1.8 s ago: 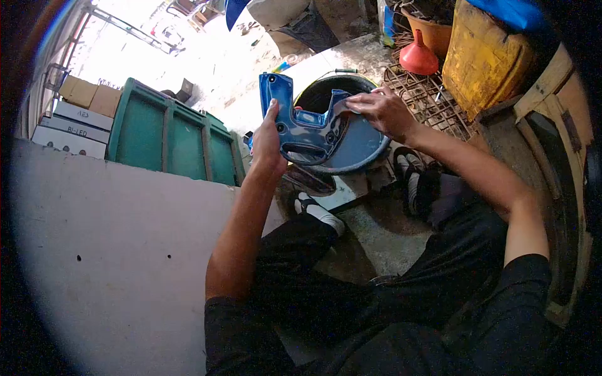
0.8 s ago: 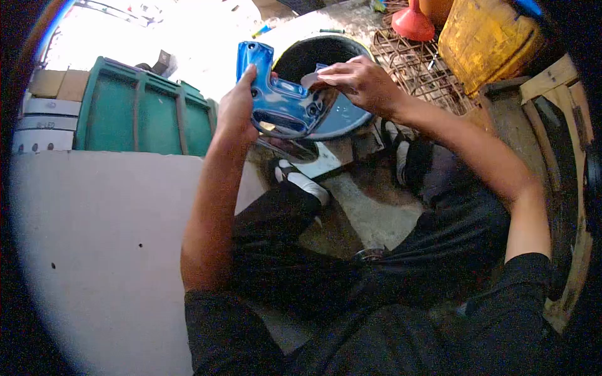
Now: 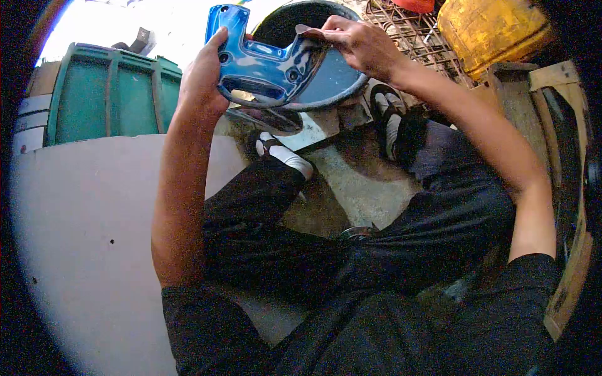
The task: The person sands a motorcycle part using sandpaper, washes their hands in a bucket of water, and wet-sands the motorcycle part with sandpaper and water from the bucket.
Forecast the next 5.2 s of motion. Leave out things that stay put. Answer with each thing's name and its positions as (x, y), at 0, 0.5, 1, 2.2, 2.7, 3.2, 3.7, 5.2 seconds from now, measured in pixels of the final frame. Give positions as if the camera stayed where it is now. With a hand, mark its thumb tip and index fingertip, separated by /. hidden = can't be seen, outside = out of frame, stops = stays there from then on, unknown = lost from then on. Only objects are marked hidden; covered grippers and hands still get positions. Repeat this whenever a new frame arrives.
blue U-shaped motorcycle cover: (262, 68) (258, 65) (254, 65) (251, 66) (252, 67) (250, 67) (255, 69) (256, 77)
left hand: (224, 30)/(245, 35) (217, 28)/(239, 31) (219, 29)/(240, 35) (214, 24)/(235, 29) (214, 23)/(235, 27) (214, 23)/(236, 31) (218, 30)/(235, 38) (216, 26)/(232, 42)
right hand: (339, 44)/(307, 35) (332, 50)/(295, 44) (332, 49)/(289, 39) (344, 43)/(307, 28) (339, 41)/(298, 29) (334, 48)/(299, 39) (343, 50)/(307, 36) (341, 50)/(307, 39)

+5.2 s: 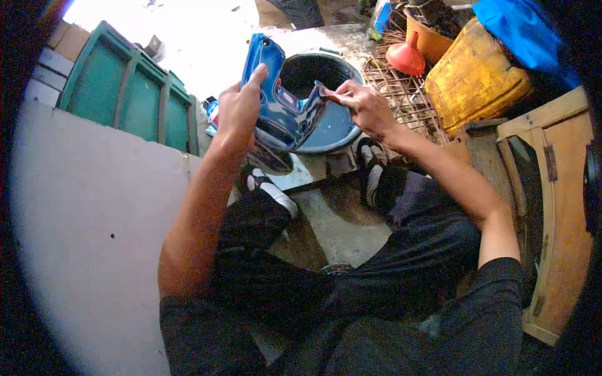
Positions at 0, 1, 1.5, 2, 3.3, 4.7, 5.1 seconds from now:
blue U-shaped motorcycle cover: (283, 118) (281, 113) (281, 115) (275, 111) (272, 104) stops
small piece of sandpaper: (327, 93) (318, 93) (328, 93) (315, 103) (304, 111) (314, 82) (315, 86)
left hand: (264, 65)/(268, 82) (256, 67)/(267, 83) (254, 71)/(267, 84) (250, 71)/(268, 81) (241, 69)/(262, 76) (243, 64)/(264, 70) (240, 69)/(262, 73)
right hand: (347, 106)/(322, 93) (343, 106)/(315, 93) (347, 100)/(320, 92) (342, 107)/(314, 102) (335, 106)/(304, 109) (330, 99)/(312, 82) (331, 104)/(313, 87)

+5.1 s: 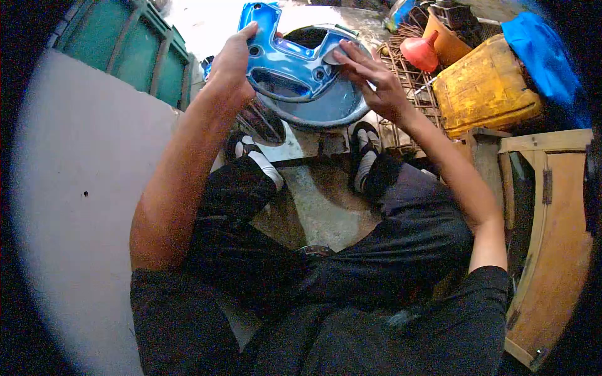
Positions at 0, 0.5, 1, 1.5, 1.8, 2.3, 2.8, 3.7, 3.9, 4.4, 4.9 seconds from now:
blue U-shaped motorcycle cover: (287, 65) (284, 63) (283, 68) (281, 68) (284, 71) (286, 73) (285, 70) (287, 67) (287, 65) (310, 62) (305, 67)
small piece of sandpaper: (333, 56) (322, 63) (321, 64) (345, 46) (337, 51) (326, 59) (319, 66) (309, 85) (317, 72) (331, 59) (324, 66)
left hand: (256, 24)/(278, 32) (253, 20)/(276, 28) (260, 22)/(279, 34) (251, 32)/(270, 43) (256, 37)/(270, 47) (262, 39)/(270, 53) (254, 44)/(264, 53) (256, 43)/(268, 51) (256, 39)/(266, 46) (278, 42)/(272, 45) (288, 70)/(306, 51)
right hand: (345, 78)/(331, 56) (342, 79)/(325, 58) (343, 80)/(324, 63) (357, 64)/(350, 48) (349, 70)/(339, 54) (344, 78)/(330, 60) (339, 81)/(325, 63) (332, 98)/(311, 83) (334, 95)/(317, 73) (357, 73)/(341, 58) (349, 76)/(333, 63)

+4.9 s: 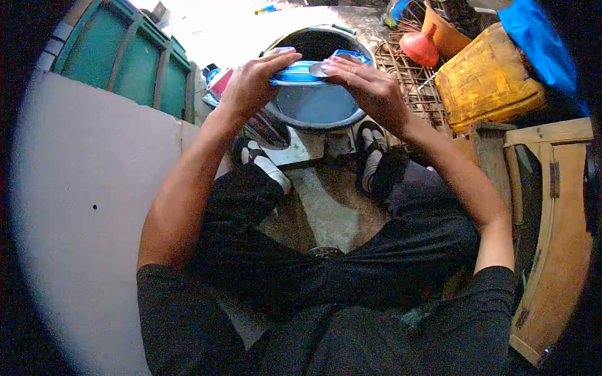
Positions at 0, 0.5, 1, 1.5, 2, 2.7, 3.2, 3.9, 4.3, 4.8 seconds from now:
blue U-shaped motorcycle cover: (301, 71) (294, 73) (298, 71) (294, 60) (305, 72) (304, 58) (310, 54) (310, 56) (309, 57) (310, 61)
small piece of sandpaper: (319, 70) (307, 81) (324, 68) (326, 72) (332, 75) (329, 64) (345, 57) (345, 58) (342, 52) (337, 64)
left hand: (284, 76)/(300, 55) (281, 74)/(302, 56) (276, 73)/(297, 56) (280, 63)/(294, 49) (289, 72)/(308, 59) (287, 64)/(301, 51) (281, 62)/(297, 50) (282, 62)/(299, 49) (283, 63)/(297, 52) (291, 68)/(304, 54)
right hand: (345, 78)/(327, 67) (326, 99)/(310, 78) (341, 86)/(326, 67) (336, 92)/(320, 69) (353, 88)/(331, 70) (353, 75)/(331, 53) (356, 76)/(337, 58) (359, 74)/(341, 53) (361, 65)/(342, 44) (357, 73)/(339, 54)

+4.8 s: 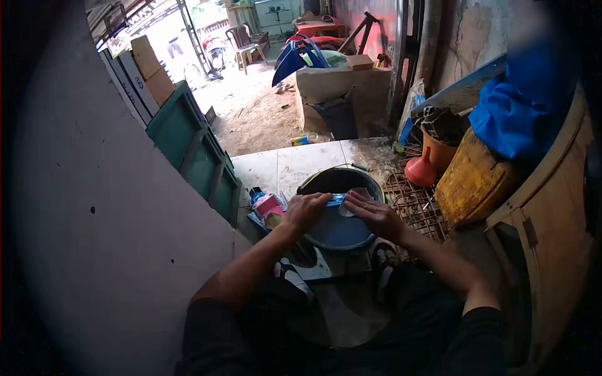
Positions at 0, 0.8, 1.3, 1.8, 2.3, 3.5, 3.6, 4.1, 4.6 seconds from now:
small piece of sandpaper: (351, 203) (356, 195) (350, 201) (352, 199) (350, 200) (359, 184) (361, 184) (355, 187) (347, 196)
right hand: (364, 208)/(352, 196) (366, 206)/(353, 192) (363, 209)/(349, 196) (366, 210)/(351, 195) (365, 211)/(348, 196) (367, 200)/(358, 182) (366, 196)/(362, 180) (372, 204)/(356, 184) (365, 213)/(345, 197)

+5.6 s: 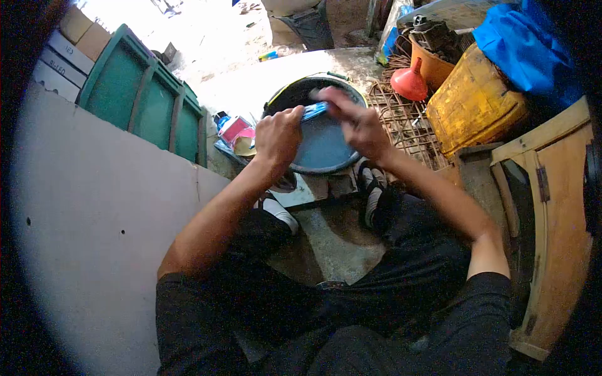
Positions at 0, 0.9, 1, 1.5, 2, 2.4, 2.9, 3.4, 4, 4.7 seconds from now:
blue U-shaped motorcycle cover: (311, 111) (313, 105) (319, 103) (308, 107) (314, 102) (310, 105) (313, 99) (312, 109) (317, 118) (301, 87)
small piece of sandpaper: (321, 95) (335, 89) (353, 79) (315, 102) (304, 115) (308, 106) (318, 109) (326, 108) (335, 101) (321, 99)
left hand: (296, 119)/(299, 116) (292, 114)/(299, 108) (298, 117)/(308, 101) (290, 115)/(300, 103) (292, 114)/(300, 104) (290, 119)/(302, 106) (292, 112)/(304, 99) (298, 128)/(296, 107) (319, 119)/(306, 137) (294, 93)/(288, 119)
right hand: (337, 117)/(323, 96) (339, 107)/(329, 90) (354, 94)/(347, 90) (341, 116)/(325, 97) (337, 130)/(311, 110) (335, 120)/(317, 104) (339, 128)/(316, 111) (348, 118)/(332, 107) (354, 110)/(340, 97) (343, 111)/(326, 100)

